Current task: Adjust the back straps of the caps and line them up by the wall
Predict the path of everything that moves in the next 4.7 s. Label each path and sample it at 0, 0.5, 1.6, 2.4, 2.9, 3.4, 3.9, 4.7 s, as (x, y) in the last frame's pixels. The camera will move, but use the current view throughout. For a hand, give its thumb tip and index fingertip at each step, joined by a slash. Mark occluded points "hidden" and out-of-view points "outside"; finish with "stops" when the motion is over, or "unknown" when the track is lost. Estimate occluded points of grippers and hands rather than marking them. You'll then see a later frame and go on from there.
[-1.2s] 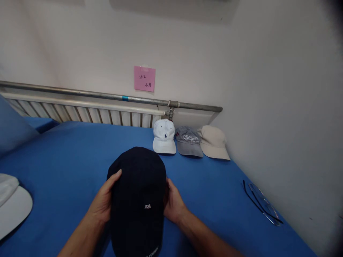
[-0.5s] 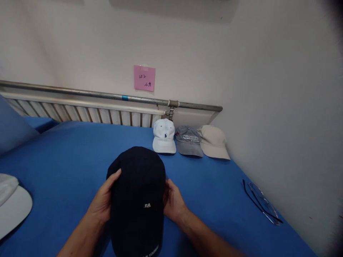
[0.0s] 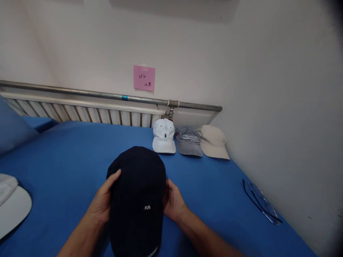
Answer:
dark navy baseball cap: (137, 199) (137, 199) (136, 198) (148, 189) (148, 186) (148, 186) (147, 188) (146, 189)
left hand: (124, 173)/(127, 172) (124, 173)/(128, 173) (125, 173)/(129, 172) (137, 173)/(140, 174) (134, 166)/(138, 165) (131, 167)/(133, 165) (129, 166)/(132, 164) (136, 175)/(134, 173)
right hand: (164, 179)/(159, 180) (162, 179)/(159, 180) (160, 177)/(158, 179) (168, 170)/(163, 170) (169, 169)/(162, 167) (169, 168)/(162, 166) (167, 168)/(163, 168) (167, 170)/(164, 168)

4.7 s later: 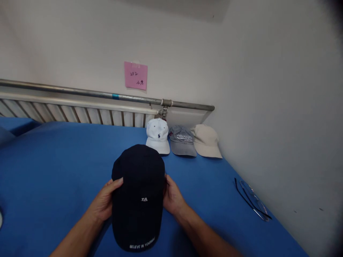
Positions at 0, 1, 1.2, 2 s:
dark navy baseball cap: (138, 195) (127, 192) (124, 195) (120, 199)
left hand: (127, 181)/(125, 179) (112, 173)/(117, 168) (108, 174)/(113, 168) (104, 183)/(100, 178)
right hand: (160, 173)/(157, 171) (154, 180)/(152, 181) (152, 183)/(149, 184) (152, 196)/(146, 190)

